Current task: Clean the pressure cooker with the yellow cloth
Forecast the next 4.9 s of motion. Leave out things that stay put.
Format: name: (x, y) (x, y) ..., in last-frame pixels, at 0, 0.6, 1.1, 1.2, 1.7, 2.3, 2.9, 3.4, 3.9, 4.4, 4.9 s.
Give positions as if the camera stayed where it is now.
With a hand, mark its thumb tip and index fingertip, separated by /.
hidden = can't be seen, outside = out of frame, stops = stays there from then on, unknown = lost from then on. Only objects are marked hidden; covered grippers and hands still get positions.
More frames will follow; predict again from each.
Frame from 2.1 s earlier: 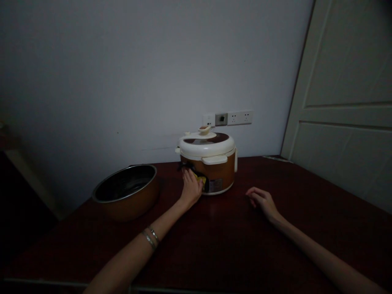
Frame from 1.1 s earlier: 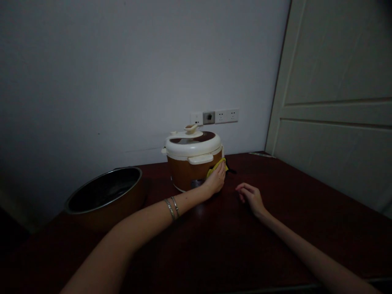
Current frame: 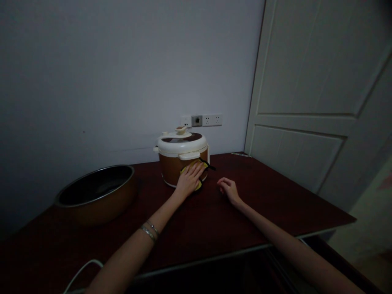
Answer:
yellow cloth with black trim: (195, 173) (169, 173) (175, 176) (182, 178) (208, 169) (211, 168) (191, 179) (164, 182) (188, 184) (212, 174) (205, 181)
left hand: (199, 179)/(207, 167) (171, 172)/(162, 165) (169, 175)/(175, 174) (174, 176)/(180, 176) (161, 169)/(166, 169) (161, 170)/(168, 169) (156, 171)/(166, 171) (152, 174)/(163, 173) (151, 173)/(159, 171) (153, 173)/(161, 171) (144, 168)/(150, 169)
right hand: (220, 183)/(219, 185) (192, 194)/(189, 193) (182, 196)/(176, 184) (184, 193)/(180, 181) (208, 174)/(207, 170) (207, 171)/(204, 166) (194, 188)/(186, 180) (167, 191)/(165, 190) (193, 193)/(188, 196) (216, 180)/(209, 181) (205, 184)/(203, 178)

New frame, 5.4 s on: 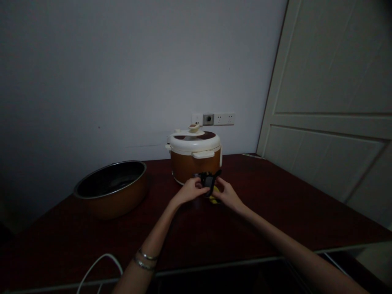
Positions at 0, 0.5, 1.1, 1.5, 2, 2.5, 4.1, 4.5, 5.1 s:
yellow cloth with black trim: (209, 185) (203, 197) (207, 191) (213, 189) (206, 198) (222, 202) (186, 204) (219, 184) (223, 184)
left hand: (209, 190)/(206, 188) (195, 186)/(196, 186) (187, 183)/(190, 179) (205, 203)/(210, 183) (191, 189)/(207, 183) (178, 178)/(183, 176) (175, 179)/(174, 164) (187, 178)/(174, 162) (190, 177)/(170, 163)
right hand: (208, 191)/(208, 181) (208, 199)/(202, 183) (217, 192)/(212, 189) (219, 180)/(216, 182) (223, 193)/(223, 179) (223, 198)/(220, 194) (189, 201)/(187, 196) (220, 182)/(221, 180) (224, 183)/(223, 182)

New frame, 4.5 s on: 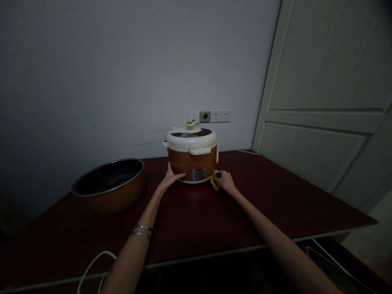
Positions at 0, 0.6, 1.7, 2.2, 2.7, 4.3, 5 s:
yellow cloth with black trim: (216, 180) (219, 179) (197, 187) (175, 174) (204, 187) (189, 146) (183, 148)
left hand: (184, 174)/(172, 159) (188, 173)/(168, 160) (182, 173)/(172, 160) (160, 169)/(162, 170) (159, 170)/(160, 166) (164, 144)/(167, 142) (164, 144)/(167, 142)
right hand: (217, 178)/(218, 176) (220, 178)/(220, 177) (197, 191)/(196, 189) (169, 183)/(168, 184) (204, 189)/(202, 191) (194, 145)/(182, 146) (190, 146)/(178, 147)

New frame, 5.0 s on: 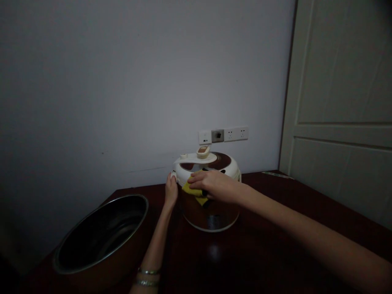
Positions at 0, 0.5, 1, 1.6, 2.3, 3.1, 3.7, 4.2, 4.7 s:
yellow cloth with black trim: (197, 192) (219, 190) (210, 181) (214, 156) (215, 152) (216, 148) (227, 165) (181, 165) (191, 175)
right hand: (206, 188)/(189, 190) (228, 189)/(209, 188) (221, 172)/(203, 167) (214, 159)/(209, 158) (214, 156)/(211, 157) (219, 150)/(214, 149) (230, 173)/(222, 161) (174, 175)/(172, 173) (189, 188)/(182, 187)

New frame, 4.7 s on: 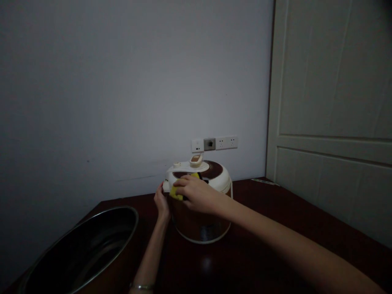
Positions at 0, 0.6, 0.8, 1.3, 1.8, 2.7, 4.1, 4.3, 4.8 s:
yellow cloth with black trim: (186, 185) (212, 161) (211, 161) (207, 164) (207, 162) (201, 169) hidden (201, 153) (192, 170)
left hand: (161, 187)/(164, 182) (176, 182)/(176, 172) (186, 184)/(189, 174) (187, 183)/(189, 175) (188, 184)/(189, 175) (184, 182)/(185, 173) (173, 181)/(172, 174) stops
right hand: (183, 198)/(176, 197) (213, 160)/(211, 158) (205, 161)/(208, 163) (205, 167)/(204, 168) (208, 164)/(207, 164) (204, 171)/(199, 170) unknown

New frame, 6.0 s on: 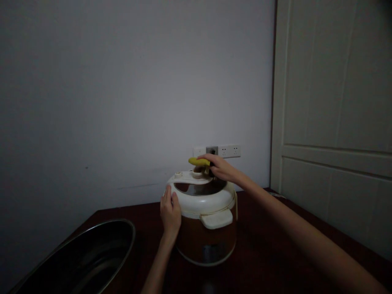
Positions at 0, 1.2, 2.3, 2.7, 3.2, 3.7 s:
yellow cloth with black trim: (201, 164) (190, 169) (172, 180) (188, 207) (242, 205) (234, 217)
left hand: (174, 194)/(172, 185) (175, 193)/(173, 185) (153, 203)/(154, 196) (155, 204)/(154, 198) (157, 203)/(155, 196) (163, 194)/(167, 194)
right hand: (211, 169)/(196, 163) (182, 175)/(183, 174) (163, 199)/(163, 197) (192, 235)/(184, 233) (247, 203)/(237, 199) (234, 228)/(233, 206)

